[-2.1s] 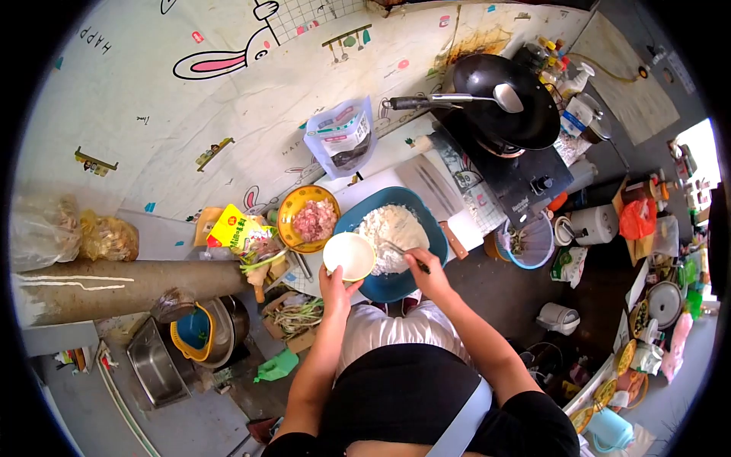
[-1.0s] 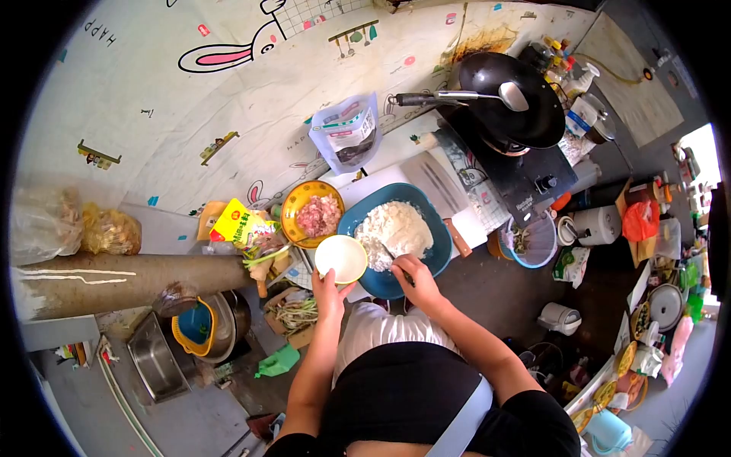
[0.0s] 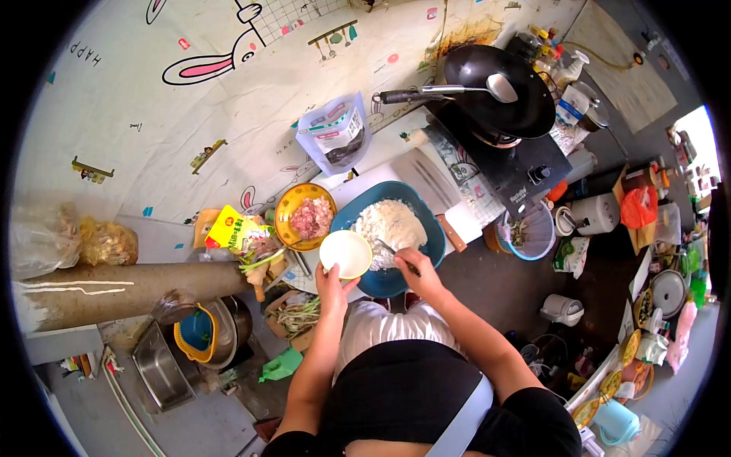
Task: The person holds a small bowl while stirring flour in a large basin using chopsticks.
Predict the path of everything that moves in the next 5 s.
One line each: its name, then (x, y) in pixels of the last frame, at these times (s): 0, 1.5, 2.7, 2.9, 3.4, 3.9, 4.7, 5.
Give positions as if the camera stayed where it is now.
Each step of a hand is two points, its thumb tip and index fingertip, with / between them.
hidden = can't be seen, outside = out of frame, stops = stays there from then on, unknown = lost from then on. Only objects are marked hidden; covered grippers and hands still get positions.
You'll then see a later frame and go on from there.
small pale yellow bowl: (346, 254) (368, 238) (348, 251) (345, 253) (340, 256) (343, 254) (340, 256) (335, 261)
pair of dark chopsticks: (397, 256) (437, 242) (419, 247) (414, 251) (418, 241) (416, 239) (384, 265) (390, 265)
left hand: (336, 262)/(329, 254) (367, 244)/(344, 231) (337, 259)/(333, 251) (334, 261)/(329, 254) (330, 264)/(325, 257) (333, 263)/(328, 256) (329, 265)/(327, 257) (324, 269)/(320, 262)
right hand: (396, 260)/(397, 258) (432, 245)/(433, 243) (416, 249)/(416, 247) (411, 254)/(410, 252) (412, 246)/(412, 243) (411, 242)/(412, 238) (382, 273)/(382, 268) (384, 269)/(385, 265)

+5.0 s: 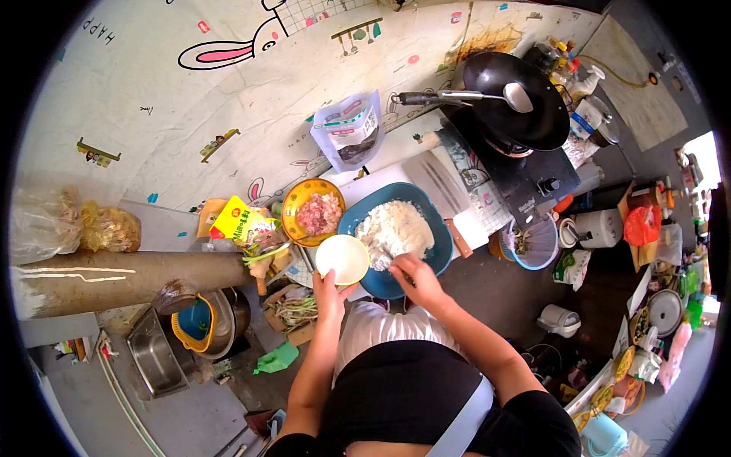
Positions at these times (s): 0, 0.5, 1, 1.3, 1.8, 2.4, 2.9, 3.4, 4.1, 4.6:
pair of dark chopsticks: (397, 267) (420, 246) (417, 253) (404, 262) (414, 250) (420, 242) (422, 248) (423, 246) (436, 242) (424, 249)
right hand: (392, 271)/(393, 268) (414, 250)/(414, 247) (412, 258)/(412, 255) (398, 269)/(398, 264) (410, 257)/(410, 253) (416, 248)/(415, 244) (417, 251)/(417, 248) (418, 247)/(418, 245) (432, 242)/(433, 241) (418, 252)/(418, 248)

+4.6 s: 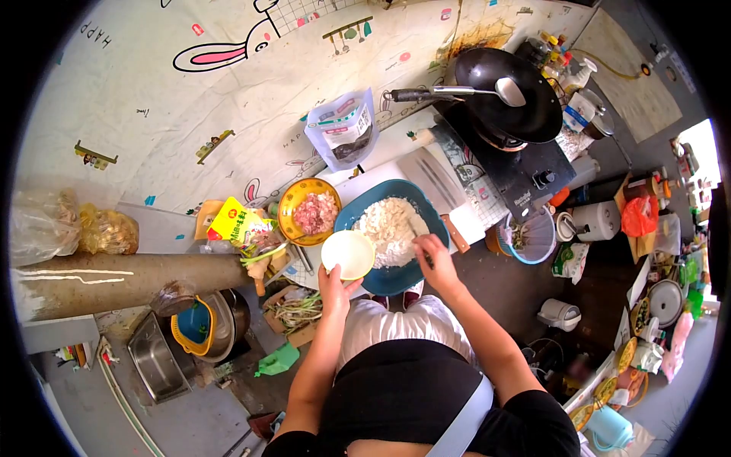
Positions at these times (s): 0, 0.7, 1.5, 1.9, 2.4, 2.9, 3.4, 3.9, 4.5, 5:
small pale yellow bowl: (348, 254) (345, 255) (356, 251) (372, 244) (366, 244) (371, 242) (361, 244) (351, 251) (349, 253) (346, 256)
pair of dark chopsticks: (420, 244) (407, 239) (431, 237) (439, 246) (439, 244) (439, 243) (421, 252) (428, 246) (407, 259) (407, 257)
left hand: (337, 262)/(333, 255) (334, 263)/(329, 255) (348, 259)/(334, 251) (371, 251)/(349, 238) (366, 252)/(341, 238) (371, 249)/(349, 234) (354, 252)/(338, 243) (341, 259)/(333, 251) (339, 261)/(333, 252) (337, 264)/(331, 256)
right hand: (414, 248)/(414, 243) (406, 235)/(404, 239) (430, 236)/(428, 237) (438, 243)/(436, 245) (436, 243)/(435, 242) (435, 243)/(435, 240) (416, 255)/(416, 250) (420, 248)/(422, 244) (403, 262)/(402, 260) (403, 264)/(403, 260)

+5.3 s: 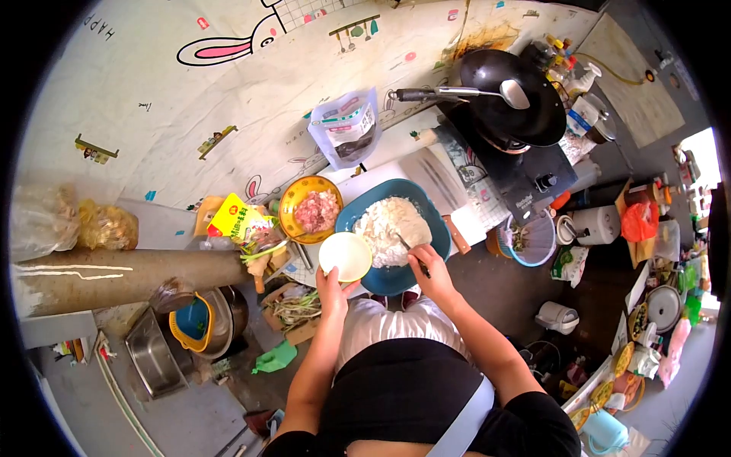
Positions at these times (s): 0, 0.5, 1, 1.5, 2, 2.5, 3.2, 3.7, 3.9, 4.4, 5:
pair of dark chopsticks: (413, 255) (403, 257) (391, 264) (402, 260) (411, 257) (401, 256) (410, 244) (386, 271) (404, 245) (411, 257) (426, 246)
right hand: (408, 259)/(407, 258) (399, 260)/(400, 258) (386, 268)/(386, 266) (396, 264)/(398, 261) (405, 262)/(405, 257) (399, 262)/(399, 260) (408, 250)/(408, 248) (382, 277)/(382, 273) (403, 253)/(402, 250) (405, 259)/(404, 256) (421, 246)/(421, 246)

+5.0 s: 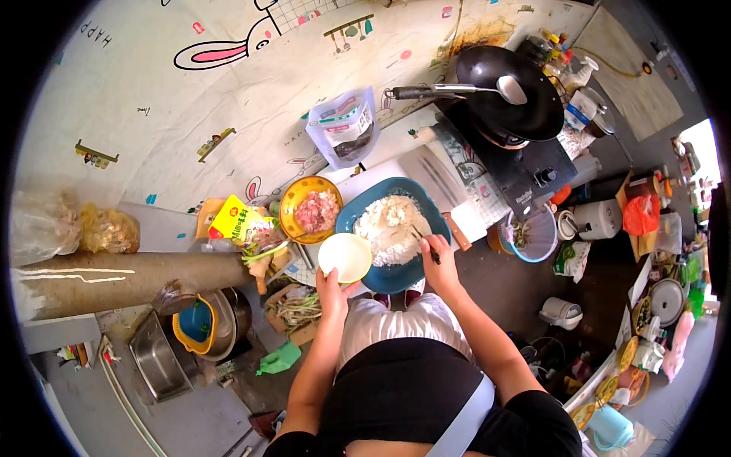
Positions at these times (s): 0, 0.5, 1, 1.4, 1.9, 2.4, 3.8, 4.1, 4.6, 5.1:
small pale yellow bowl: (345, 257) (346, 257) (351, 254) (354, 252) (361, 247) (363, 246) (364, 239) (361, 242) (355, 248) (351, 250)
pair of dark chopsticks: (426, 243) (408, 250) (402, 250) (429, 242) (427, 245) (416, 239) (436, 241) (434, 242) (428, 245) (410, 257)
left hand: (335, 267)/(329, 258) (335, 266)/(329, 257) (341, 262)/(335, 253) (343, 259)/(337, 251) (351, 254)/(343, 246) (354, 252)/(343, 245) (355, 247)/(345, 238) (351, 249)/(345, 241) (343, 255)/(339, 247) (340, 259)/(336, 250)
right hand: (421, 243)/(421, 243) (408, 252)/(407, 251) (400, 257)/(399, 255) (423, 244)/(423, 242) (424, 248)/(424, 246) (415, 244)/(415, 242) (431, 249)/(431, 244) (429, 248)/(429, 244) (421, 253)/(421, 248) (405, 264)/(406, 260)

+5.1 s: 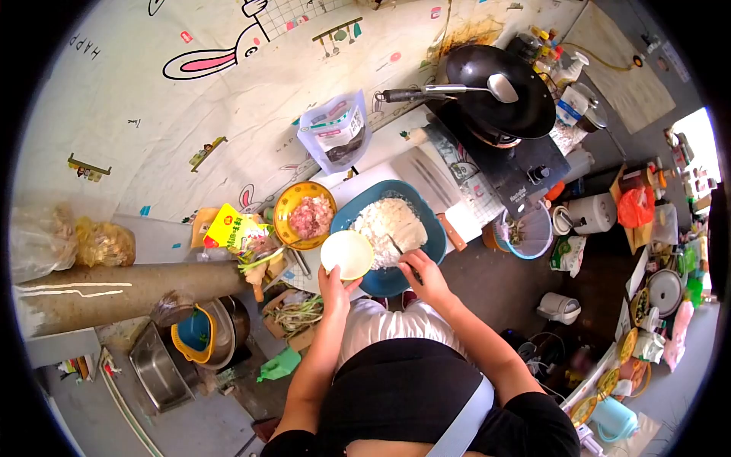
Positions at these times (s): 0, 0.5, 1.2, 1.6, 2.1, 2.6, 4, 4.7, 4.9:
small pale yellow bowl: (346, 255) (343, 257) (336, 263) (338, 262) (338, 262) (338, 262) (368, 242) (364, 238) (355, 246)
pair of dark chopsticks: (405, 259) (391, 267) (406, 250) (398, 260) (404, 240) (420, 248) (440, 248) (427, 256) (433, 248)
left hand: (336, 264)/(331, 255) (333, 265)/(329, 258) (325, 273)/(321, 265) (328, 272)/(323, 264) (328, 272)/(323, 263) (328, 272)/(322, 264) (367, 249)/(344, 235) (357, 246)/(339, 237) (343, 254)/(336, 246)
right hand: (401, 267)/(401, 263) (388, 273)/(388, 268) (407, 260)/(406, 256) (397, 267)/(396, 265) (404, 243)/(404, 241) (416, 250)/(416, 248) (434, 249)/(434, 248) (421, 259)/(421, 256) (427, 253)/(426, 249)

